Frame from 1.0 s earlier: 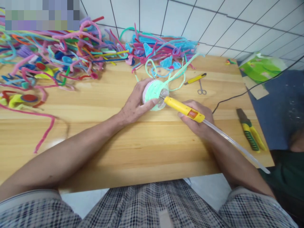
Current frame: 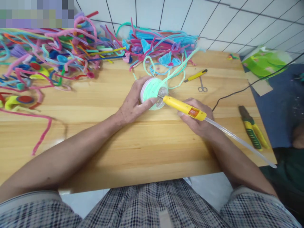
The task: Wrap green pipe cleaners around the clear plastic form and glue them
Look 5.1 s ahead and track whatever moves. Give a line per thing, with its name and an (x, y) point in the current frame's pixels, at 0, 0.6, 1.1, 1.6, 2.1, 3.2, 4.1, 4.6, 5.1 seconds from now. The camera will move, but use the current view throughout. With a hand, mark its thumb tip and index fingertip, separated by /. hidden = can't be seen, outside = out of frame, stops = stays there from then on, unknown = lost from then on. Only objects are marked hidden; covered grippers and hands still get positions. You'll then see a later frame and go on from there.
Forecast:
yellow hot glue gun: (184, 108) (184, 108) (183, 108) (184, 107) (184, 108) (233, 78) stops
right hand: (176, 112)/(178, 109) (177, 113)/(179, 110) (177, 112)/(179, 110) (176, 112)/(180, 111) (176, 112)/(180, 111) (222, 89)/(228, 91) (155, 87)/(160, 89) (155, 86)/(160, 91) (156, 89)/(161, 93)

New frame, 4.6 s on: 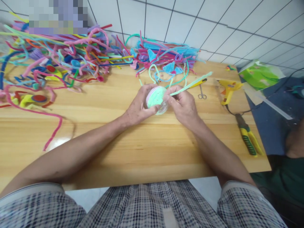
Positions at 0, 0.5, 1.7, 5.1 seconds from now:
right hand: (160, 93)/(164, 97) (161, 95)/(165, 98) (160, 101)/(161, 101) (166, 114)/(166, 117)

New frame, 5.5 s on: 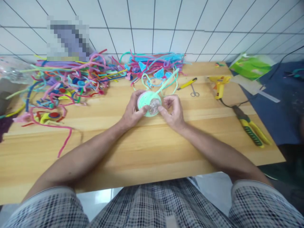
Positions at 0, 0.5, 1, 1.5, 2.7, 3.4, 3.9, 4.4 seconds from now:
left hand: (149, 109)/(145, 93) (153, 113)/(150, 95) (151, 113)/(148, 94) (153, 114)/(151, 95) (153, 114)/(151, 95) (155, 114)/(154, 95) (153, 115)/(153, 95) (152, 114)/(151, 94)
right hand: (157, 108)/(162, 102) (160, 113)/(161, 100) (159, 109)/(159, 96) (157, 113)/(155, 98) (154, 105)/(156, 105) stops

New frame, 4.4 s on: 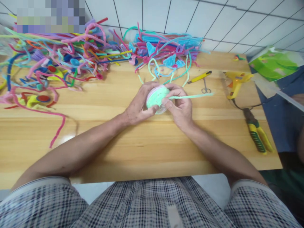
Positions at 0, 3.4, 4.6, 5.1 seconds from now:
clear plastic ball form wrapped with green pipe cleaner: (158, 99) (167, 98) (161, 99) (160, 99)
right hand: (162, 100)/(164, 98) (167, 105)/(167, 87) (168, 102)/(170, 99) (165, 101)/(167, 103)

